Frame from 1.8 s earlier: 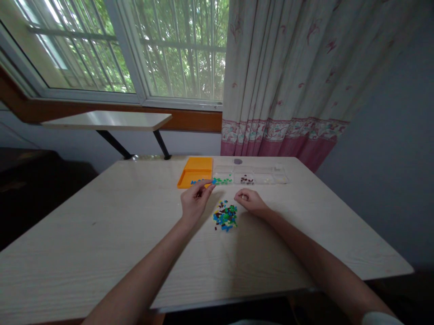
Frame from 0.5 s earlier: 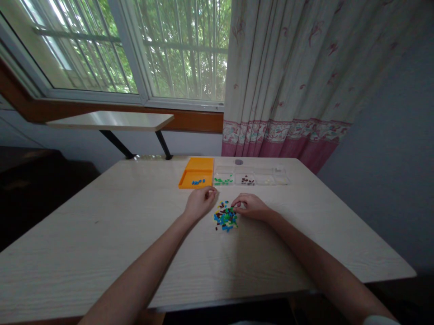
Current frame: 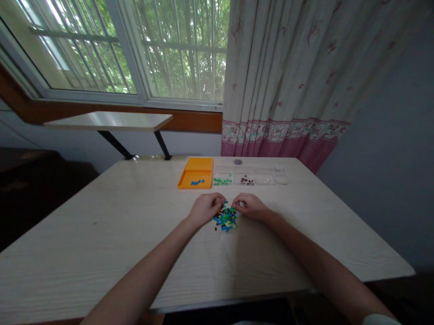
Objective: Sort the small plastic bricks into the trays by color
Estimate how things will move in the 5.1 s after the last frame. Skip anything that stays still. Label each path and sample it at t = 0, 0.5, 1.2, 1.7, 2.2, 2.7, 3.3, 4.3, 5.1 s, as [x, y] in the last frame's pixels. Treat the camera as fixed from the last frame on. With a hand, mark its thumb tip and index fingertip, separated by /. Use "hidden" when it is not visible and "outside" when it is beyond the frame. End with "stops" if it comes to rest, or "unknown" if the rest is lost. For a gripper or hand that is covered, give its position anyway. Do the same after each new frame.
small green brick: hidden hidden [229, 200] [228, 200] [232, 197] [239, 192] [240, 192] hidden hidden
right hand: [234, 207]/[233, 207] [233, 207]/[232, 207] [232, 203]/[230, 201] [232, 204]/[229, 201] [236, 200]/[232, 197] [241, 196]/[239, 191] [241, 196]/[238, 191] [230, 202]/[227, 200] [231, 199]/[229, 198]

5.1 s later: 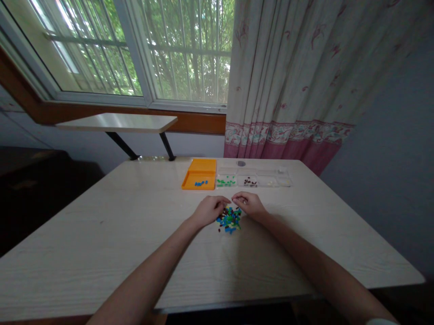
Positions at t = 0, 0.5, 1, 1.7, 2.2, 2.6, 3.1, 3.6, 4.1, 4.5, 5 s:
small white brick: hidden [229, 200] [229, 200] [240, 191] [238, 190] [258, 179] hidden hidden hidden hidden hidden
left hand: [224, 204]/[231, 203] [230, 203]/[229, 203] [228, 201]/[228, 202] [222, 199]/[222, 200] [221, 200]/[222, 200] [221, 201]/[223, 202] [222, 204]/[223, 206] [221, 206]/[222, 206] [223, 204]/[224, 206] [228, 206]/[230, 201] [226, 201]/[227, 200]
right hand: [234, 200]/[232, 200] [234, 203]/[230, 199] [233, 202]/[231, 200] [243, 194]/[241, 193] [242, 193]/[240, 192] [260, 180]/[260, 180] [249, 191]/[246, 190] [235, 220]/[229, 218] [232, 213]/[230, 213] [234, 201]/[233, 204] [233, 203]/[231, 197]

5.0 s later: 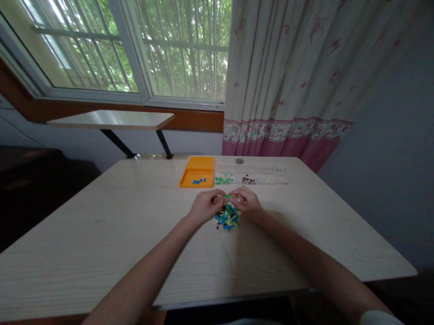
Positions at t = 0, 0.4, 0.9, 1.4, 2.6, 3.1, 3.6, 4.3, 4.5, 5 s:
small green brick: [228, 196] [234, 190] [239, 188] [235, 191] hidden hidden hidden hidden hidden hidden
left hand: [225, 199]/[225, 197] [224, 197]/[225, 194] [221, 198]/[222, 197] [221, 197]/[222, 198] [221, 201]/[222, 202] [222, 202]/[223, 203] [221, 203]/[223, 203] [232, 207]/[232, 208] [231, 205]/[231, 207] [227, 200]/[227, 202]
right hand: [232, 201]/[230, 195] [238, 194]/[236, 190] [242, 191]/[240, 187] [238, 193]/[236, 189] [238, 205]/[234, 203] [236, 206]/[233, 206] [242, 212]/[238, 211] [236, 207]/[234, 205] [236, 207]/[232, 202] [237, 201]/[236, 197]

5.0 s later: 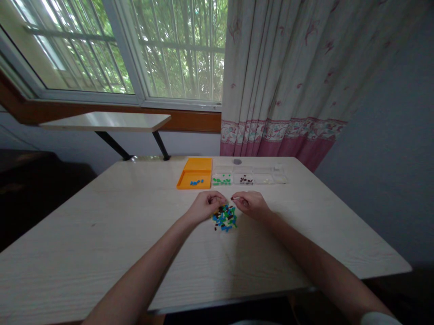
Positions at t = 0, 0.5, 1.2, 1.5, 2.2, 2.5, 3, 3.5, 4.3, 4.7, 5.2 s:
small dark brown brick: [232, 199] [242, 189] [250, 177] hidden hidden hidden hidden hidden hidden hidden hidden
small yellow brick: hidden hidden hidden hidden hidden [227, 205] [228, 200] [228, 200] [249, 182] [247, 182] [280, 169]
left hand: [224, 201]/[225, 203] [215, 203]/[216, 205] [210, 209]/[213, 212] [214, 212]/[216, 213] [214, 203]/[215, 205] [225, 203]/[225, 207] [226, 202]/[226, 203] [226, 202]/[226, 202] [218, 203]/[217, 204] stops
right hand: [235, 201]/[233, 198] [245, 193]/[243, 190] [252, 179]/[252, 177] [250, 184]/[248, 182] [234, 202]/[231, 201] [231, 205]/[228, 203] [231, 204]/[230, 202] [231, 204]/[231, 202] [251, 185]/[250, 183] [250, 185]/[249, 183] [283, 172]/[284, 172]

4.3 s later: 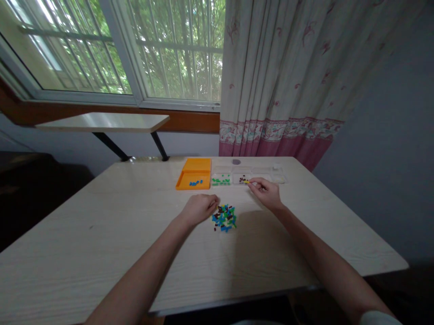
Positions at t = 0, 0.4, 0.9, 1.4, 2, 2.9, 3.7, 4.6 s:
small yellow brick: [248, 182] [246, 182] [279, 169] [281, 179] stops
small dark brown brick: hidden hidden hidden hidden hidden hidden [227, 202] [236, 191]
right hand: [250, 185]/[249, 183] [249, 185]/[248, 183] [282, 171]/[282, 172] [288, 176]/[288, 176] [253, 188]/[250, 188] [241, 201]/[238, 200] [230, 207]/[227, 202] [239, 195]/[237, 192]

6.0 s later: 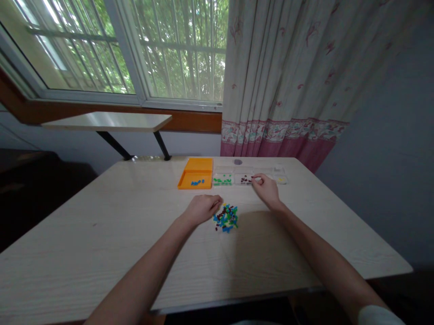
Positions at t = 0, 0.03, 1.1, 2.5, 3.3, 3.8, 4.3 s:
small blue brick: hidden hidden hidden [229, 205] [212, 181] [201, 181] [190, 182]
left hand: [220, 204]/[220, 204] [220, 204]/[220, 205] [221, 205]/[220, 206] [227, 207]/[227, 207] [209, 186]/[208, 184] [200, 184]/[199, 183] [189, 183]/[187, 183]
right hand: [254, 180]/[254, 178] [254, 179]/[254, 178] [239, 207]/[234, 205] [233, 206]/[231, 204] [240, 213]/[235, 211] stops

